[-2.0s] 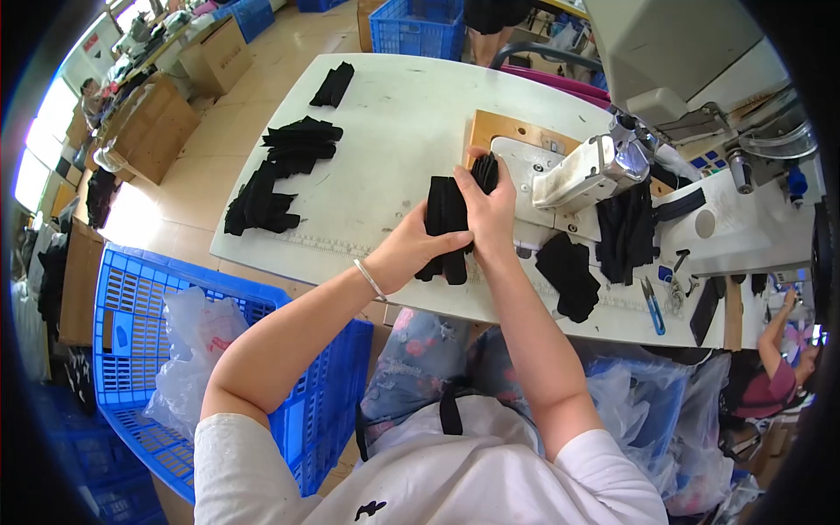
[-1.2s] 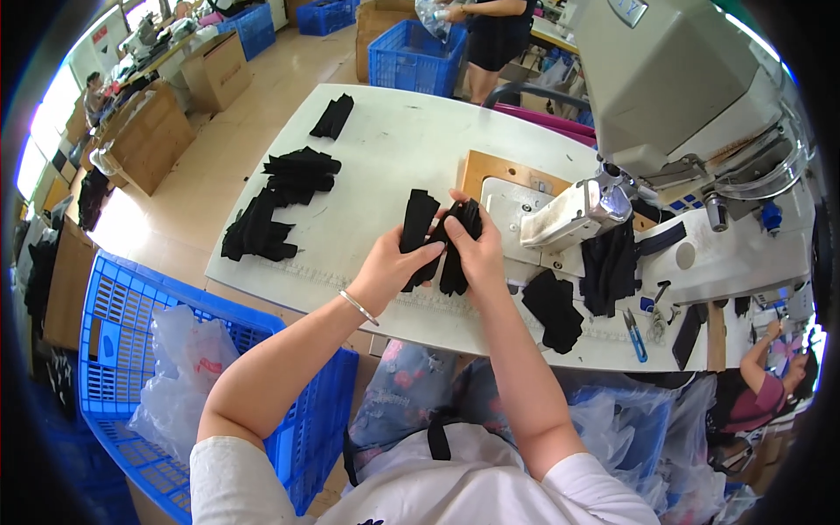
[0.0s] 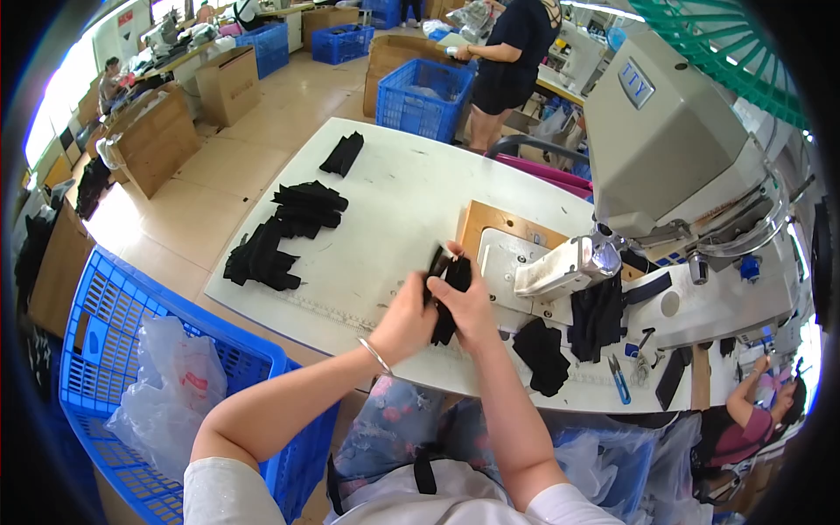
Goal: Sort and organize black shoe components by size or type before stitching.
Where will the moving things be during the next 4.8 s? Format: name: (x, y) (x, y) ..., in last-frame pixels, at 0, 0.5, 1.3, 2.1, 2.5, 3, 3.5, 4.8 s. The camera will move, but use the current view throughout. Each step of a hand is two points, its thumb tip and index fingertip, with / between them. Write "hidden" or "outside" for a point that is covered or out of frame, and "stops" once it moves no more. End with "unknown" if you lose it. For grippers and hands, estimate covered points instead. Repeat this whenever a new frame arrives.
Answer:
large stack of black fabric strips: (450, 286) (456, 288) (458, 310) (449, 304) (450, 310) (450, 306) (453, 313) (456, 314)
left hand: (432, 304)/(427, 283) (457, 328)/(453, 287) (456, 339)/(470, 320) (464, 331)/(460, 315) (466, 337)/(469, 321) (463, 328)/(467, 319) (469, 347)/(477, 330) (468, 346)/(474, 331)
right hand: (434, 277)/(452, 247) (442, 283)/(452, 251) (460, 284)/(462, 258) (470, 272)/(459, 258) (480, 280)/(470, 257) (481, 319)/(489, 287) (469, 335)/(484, 309) (484, 329)/(488, 318)

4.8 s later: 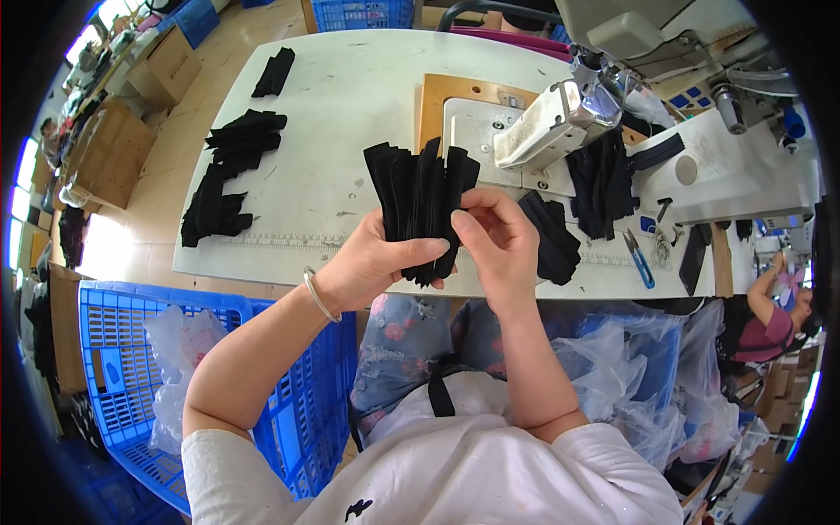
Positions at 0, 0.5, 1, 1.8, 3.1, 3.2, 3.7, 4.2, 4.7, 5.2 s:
large stack of black fabric strips: (420, 203) (427, 204) (426, 202) (435, 206) (435, 205) (437, 202) (433, 203) (449, 208) (447, 207) (439, 203)
left hand: (441, 241)/(449, 220) (435, 238)/(441, 215) (438, 244)/(439, 220) (440, 236)/(442, 223) (444, 239)/(446, 221) (443, 237)/(446, 223) (437, 235)/(442, 219) (431, 220)/(439, 209) (443, 231)/(444, 211) (449, 246)/(442, 215)
right hand: (459, 215)/(462, 201) (448, 231)/(463, 211) (451, 227)/(462, 215) (459, 218)/(470, 207) (449, 219)/(463, 207) (455, 211)/(468, 204) (449, 217)/(464, 207) (474, 210)/(474, 198) (470, 202)/(479, 194) (462, 206)/(465, 195)

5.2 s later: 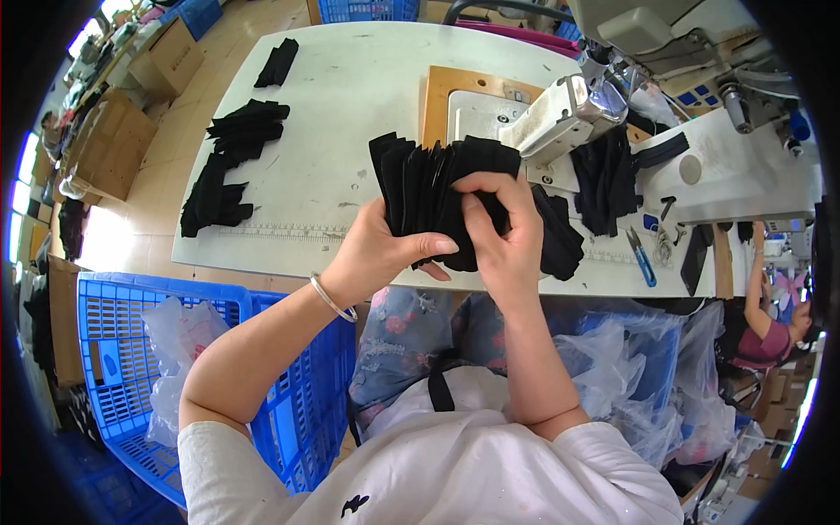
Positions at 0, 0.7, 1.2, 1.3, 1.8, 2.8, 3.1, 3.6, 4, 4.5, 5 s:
left hand: (452, 238)/(445, 207) (450, 243)/(445, 211) (444, 241)/(444, 208) (442, 238)/(445, 205) (445, 234)/(446, 209) (424, 202)/(445, 210) (425, 195)/(441, 205) (430, 207)/(429, 205) (435, 212)/(435, 214) (440, 217)/(437, 205) (446, 230)/(436, 209)
right hand: (466, 198)/(469, 187) (437, 217)/(457, 196) (443, 212)/(464, 184) (443, 213)/(473, 179) (452, 204)/(459, 190) (452, 203)/(459, 189) (462, 198)/(472, 187) (434, 207)/(456, 192) (446, 203)/(465, 192) (445, 204)/(461, 192) (439, 209)/(457, 188)

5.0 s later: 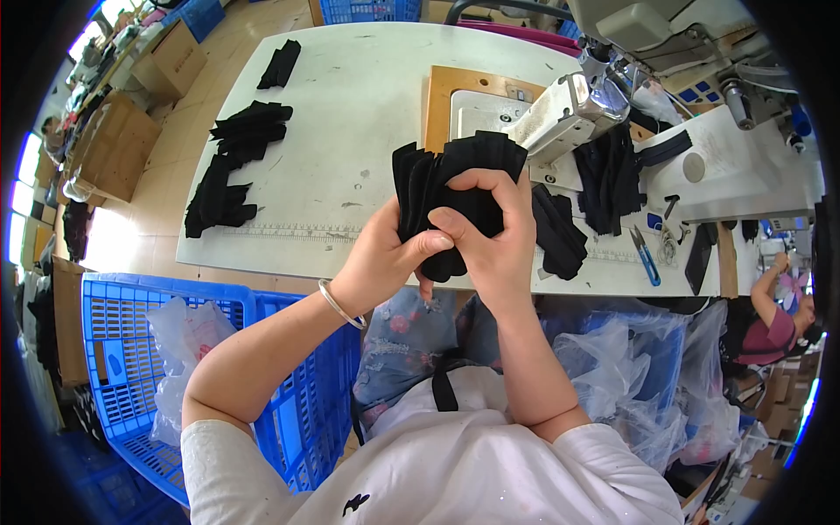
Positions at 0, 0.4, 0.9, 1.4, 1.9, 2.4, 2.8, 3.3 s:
small bunch of black fabric strips: hidden hidden hidden (403, 178) (390, 171) (387, 167) stops
left hand: (450, 229)/(440, 208) (435, 217)/(439, 211) (423, 202)/(437, 214) (434, 205)/(418, 205) (440, 211)/(425, 198) (434, 200)/(431, 195) (429, 195)/(430, 191) (416, 187)/(426, 197)
right hand: (443, 208)/(460, 187) (449, 206)/(464, 183) (448, 209)/(461, 194) (448, 206)/(452, 190) (448, 208)/(457, 168) (465, 202)/(471, 175) (441, 220)/(463, 192) (471, 211)/(479, 181)

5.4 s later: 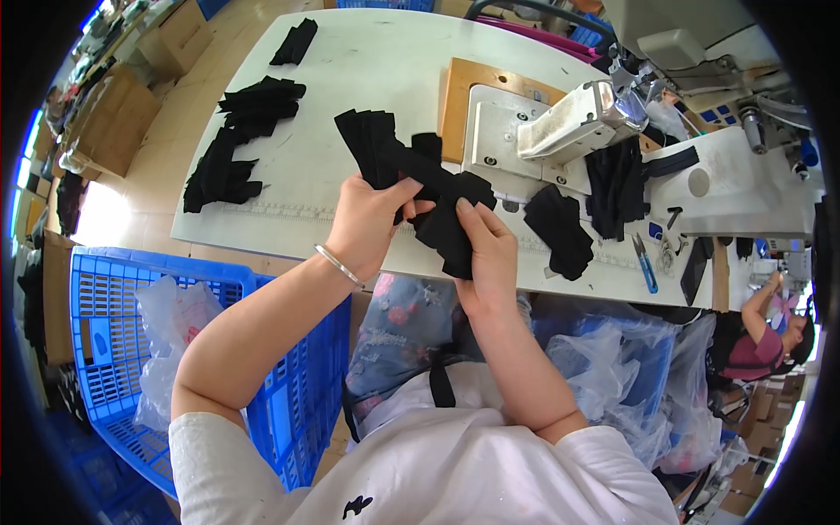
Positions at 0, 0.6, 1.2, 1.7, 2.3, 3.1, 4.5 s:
large stack of black fabric strips: (454, 226) (513, 209) (429, 159) (406, 170) (439, 182) stops
small bunch of black fabric strips: (369, 146) (361, 131) (339, 126) (355, 128) (390, 130) (417, 135) (386, 129)
left hand: (418, 180)/(416, 181) (387, 159)/(384, 148) (370, 136)/(378, 139) (380, 134)/(390, 142) (386, 133)/(422, 169) (411, 156)/(425, 149) (399, 150)/(407, 165)
right hand: (463, 205)/(453, 200) (505, 226)/(504, 192) (442, 172)/(422, 121) (410, 185)/(419, 125) (424, 131)/(419, 128) (427, 147)/(428, 116) (434, 146)/(435, 101)

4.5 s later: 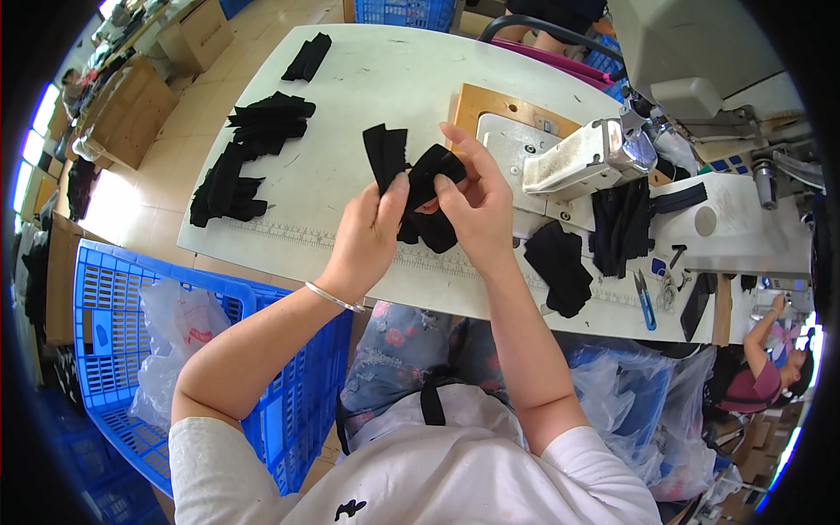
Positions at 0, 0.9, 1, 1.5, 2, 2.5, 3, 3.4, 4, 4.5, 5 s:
large stack of black fabric strips: (433, 228) (433, 228) (433, 228) (433, 228) (433, 228) (433, 228) (433, 202) (434, 203) (431, 187) (436, 220) (475, 265)
small bunch of black fabric strips: (390, 160) (374, 154) (386, 184) (710, 326) hidden hidden hidden hidden hidden hidden hidden
left hand: (401, 182)/(411, 195) (384, 177)/(393, 194) (388, 206)/(393, 232) (354, 163)/(366, 181) (305, 150)/(308, 143) (354, 193)/(366, 179) (398, 216)/(410, 202) (400, 219)/(419, 198) (412, 191)/(406, 177) (457, 231)/(462, 229) (464, 277)/(491, 262)
right hand: (436, 181)/(440, 133) (414, 168)/(410, 167) (405, 192)/(408, 211) (703, 322)/(697, 318) (705, 242)/(709, 243) (599, 338)/(617, 319) (458, 216)/(482, 205) (459, 208)/(473, 191) (450, 216)/(466, 188) (435, 274)/(466, 220) (489, 259)/(518, 204)

